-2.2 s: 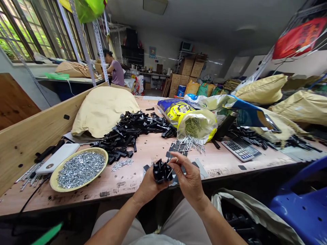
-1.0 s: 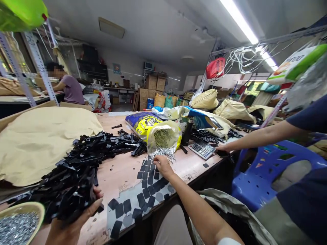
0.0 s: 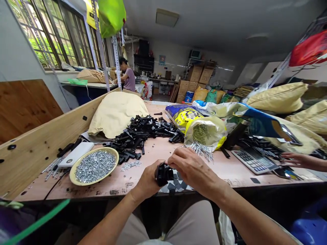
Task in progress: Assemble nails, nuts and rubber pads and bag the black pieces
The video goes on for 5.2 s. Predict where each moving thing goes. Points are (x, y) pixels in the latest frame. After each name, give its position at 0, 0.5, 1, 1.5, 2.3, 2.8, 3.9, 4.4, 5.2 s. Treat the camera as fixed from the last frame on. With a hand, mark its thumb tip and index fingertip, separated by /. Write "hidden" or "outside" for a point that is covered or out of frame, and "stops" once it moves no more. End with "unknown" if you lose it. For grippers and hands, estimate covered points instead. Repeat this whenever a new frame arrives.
bunch of black plastic pieces: (163, 174) (169, 178) (152, 168) (154, 162) (162, 163) (162, 162) (156, 159) (161, 160) (159, 152)
left hand: (165, 179)/(168, 166) (174, 186)/(174, 175) (163, 174)/(159, 165) (165, 171)/(159, 160) (168, 171)/(164, 159) (172, 170)/(167, 159) (165, 163)/(159, 156) (167, 167)/(164, 155) (170, 165)/(166, 156)
right hand: (171, 162)/(169, 168) (169, 161)/(163, 165) (194, 149)/(194, 151) (191, 157)/(193, 159) (169, 156)/(170, 156) (168, 164)/(170, 163) (204, 156)/(203, 153) (196, 145)/(194, 145) (175, 157)/(175, 142)

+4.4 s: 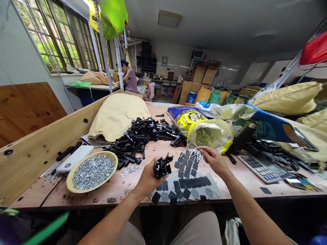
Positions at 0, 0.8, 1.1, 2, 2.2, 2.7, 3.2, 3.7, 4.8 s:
bunch of black plastic pieces: (162, 167) (160, 158) (160, 155) (161, 156) (161, 157) (167, 158) (167, 161) (167, 155) (174, 160)
left hand: (168, 175)/(165, 161) (171, 174)/(167, 163) (171, 168)/(166, 153) (171, 167)/(166, 151) (173, 168)/(166, 148) (178, 172)/(173, 159) (178, 179)/(174, 165) (172, 167)/(170, 155) (176, 170)/(176, 155)
right hand: (200, 150)/(197, 150) (176, 165)/(177, 148) (162, 174)/(168, 152) (169, 178)/(177, 151) (168, 176)/(178, 150) (171, 150)/(169, 142) (168, 149)/(168, 150) (169, 147)/(169, 146) (180, 155)/(181, 155)

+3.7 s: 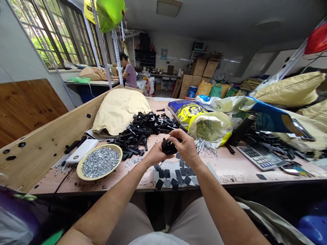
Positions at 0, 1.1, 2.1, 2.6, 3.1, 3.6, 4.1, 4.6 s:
bunch of black plastic pieces: (169, 146) (175, 152) (171, 154) (168, 156) stops
black plastic piece with nail: hidden hidden (165, 156) (147, 149) (181, 215) (185, 196) (185, 199) (173, 177)
left hand: (174, 157)/(171, 147) (177, 161)/(177, 147) (172, 155)/(171, 153) (161, 152)/(160, 151) (178, 207)/(191, 197) (142, 165)/(143, 165) (144, 163)/(145, 165) (161, 166)/(158, 169)
right hand: (170, 138)/(170, 137) (180, 146)/(181, 146) (171, 155)/(170, 157) (180, 164)/(180, 157) (173, 173)/(172, 174) (182, 171)/(181, 172) (180, 172)/(179, 175) (166, 174)/(163, 172)

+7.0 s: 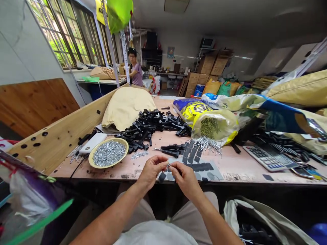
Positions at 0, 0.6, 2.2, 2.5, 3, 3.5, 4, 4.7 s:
right hand: (170, 166)/(169, 170) (173, 164)/(170, 168) (170, 163)/(170, 165) (173, 162)/(171, 165) (175, 161)/(173, 163) (175, 162)/(174, 165) (175, 164)/(175, 169) (174, 167)/(174, 173)

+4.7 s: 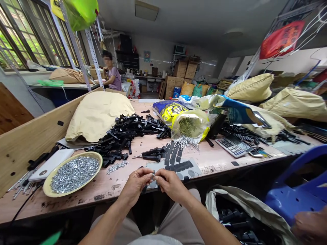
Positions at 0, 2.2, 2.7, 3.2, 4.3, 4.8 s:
black plastic piece with nail: (154, 176) (154, 172) (155, 172) (166, 171) (304, 179) hidden
right hand: (155, 177)/(155, 184) (153, 177)/(154, 177) (158, 176)/(157, 180) (165, 171)/(166, 176) (299, 186)/(285, 186) unknown

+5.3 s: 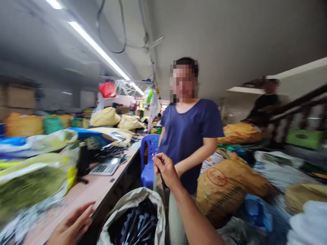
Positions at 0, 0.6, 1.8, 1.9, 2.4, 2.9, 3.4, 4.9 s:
black plastic piece with nail: (162, 178) outside outside outside hidden hidden hidden hidden
left hand: (95, 212)/(94, 207) outside unknown
right hand: (154, 158)/(155, 161) outside outside outside outside outside unknown

